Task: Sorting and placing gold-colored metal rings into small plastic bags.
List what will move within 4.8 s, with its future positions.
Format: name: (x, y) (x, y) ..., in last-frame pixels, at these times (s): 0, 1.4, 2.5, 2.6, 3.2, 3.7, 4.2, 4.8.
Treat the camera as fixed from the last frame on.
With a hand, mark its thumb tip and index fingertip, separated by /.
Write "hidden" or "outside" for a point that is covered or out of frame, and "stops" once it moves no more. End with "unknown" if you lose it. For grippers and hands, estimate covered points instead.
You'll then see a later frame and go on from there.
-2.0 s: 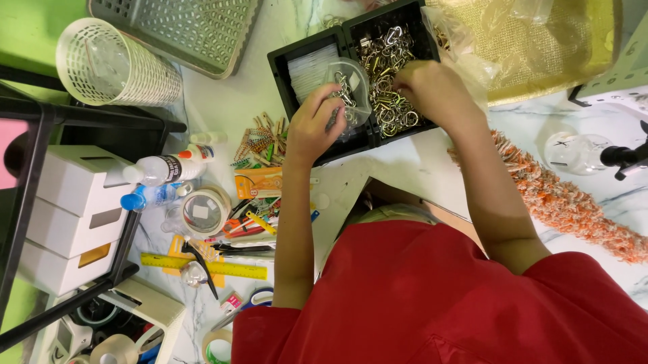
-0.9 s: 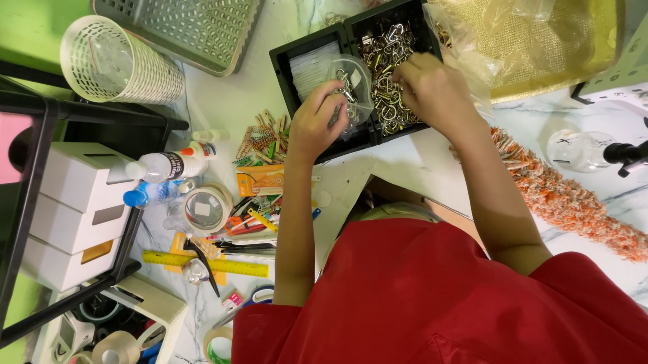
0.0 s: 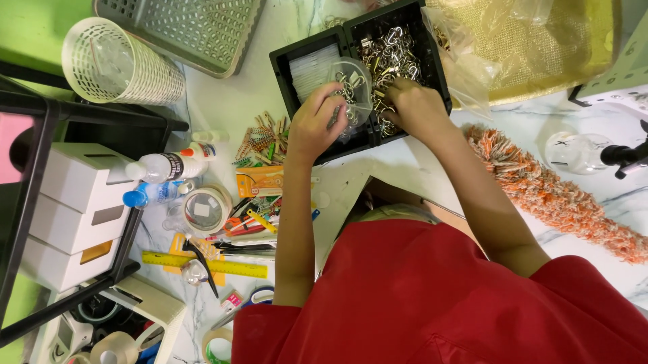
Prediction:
clear zip bag of silver clasps: (349, 95) (351, 92) (343, 108) stops
small clear zip bag of rings: (333, 17) (333, 17) outside outside outside outside stops
small metal ring: hidden (396, 76) (411, 7) outside hidden hidden hidden hidden
left hand: (343, 108)/(340, 102) (346, 106)/(346, 96) outside outside (367, 4)/outside (358, 4)/outside (358, 7)/outside (359, 9)/(357, 3)
right hand: (387, 119)/(391, 105) (398, 79)/(399, 77) (418, 7)/(424, 1) outside outside (395, 55)/(389, 52) (384, 48)/(389, 41) (392, 1)/outside

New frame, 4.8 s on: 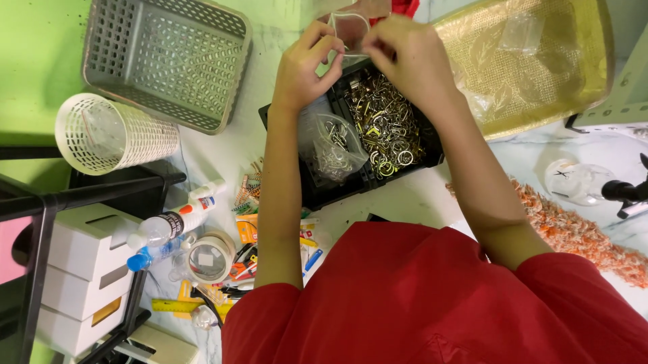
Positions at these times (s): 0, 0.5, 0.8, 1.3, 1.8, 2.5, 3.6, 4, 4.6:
silver swivel clasp: hidden hidden hidden hidden hidden hidden (378, 76) (360, 87) (338, 102)
left hand: (340, 55)/(337, 50) (342, 53)/(338, 50) (342, 53)/(341, 47) (340, 51)/(345, 36) (342, 52)/(347, 38) (343, 51)/(343, 47) stops
right hand: (371, 46)/(373, 37) (389, 95)/(381, 88) (377, 102)/(377, 97) (364, 106)/(359, 97) (384, 79)/(382, 75) (383, 91)/(373, 78) (387, 63)/(388, 58) (369, 71)/(372, 64) (348, 90)/(348, 86)

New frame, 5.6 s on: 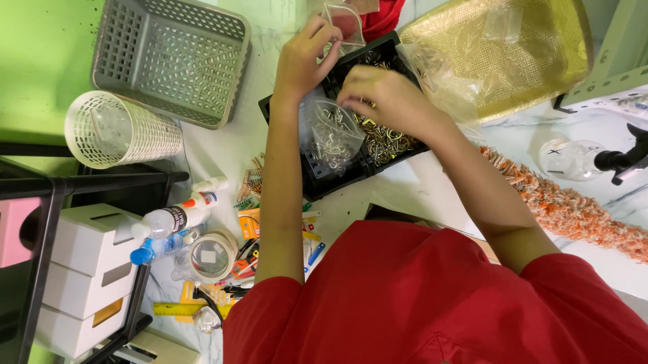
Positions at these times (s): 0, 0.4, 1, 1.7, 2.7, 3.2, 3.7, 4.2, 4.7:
small clear zip bag of rings: (344, 29) (344, 28) (343, 32) (343, 29) (345, 30) (338, 41) stops
left hand: (338, 43)/(336, 38) (339, 42)/(337, 37) (337, 44)/(335, 41) (336, 43)/(335, 40) (331, 45)/(336, 34) (323, 142)/(321, 135) (339, 149)/(339, 142) (336, 142)/(334, 137) (335, 138)/(333, 135)
right hand: (348, 114)/(345, 108) (377, 90)/(367, 80) (366, 75)/(368, 76) (385, 98)/(374, 90) (361, 94)/(359, 89) (343, 123)/(336, 118) (387, 93)/(381, 93) (387, 105)/(380, 100) (356, 104)/(356, 101)

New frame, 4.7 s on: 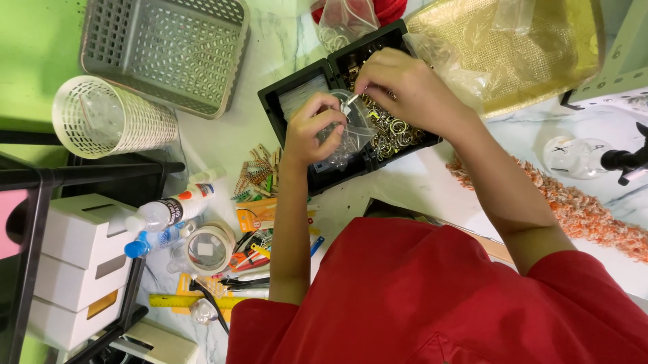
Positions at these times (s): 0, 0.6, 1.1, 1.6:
right hand: (365, 91)/(365, 87) (378, 91)/(374, 90) (367, 98)/(374, 88) (378, 103)/(380, 97)

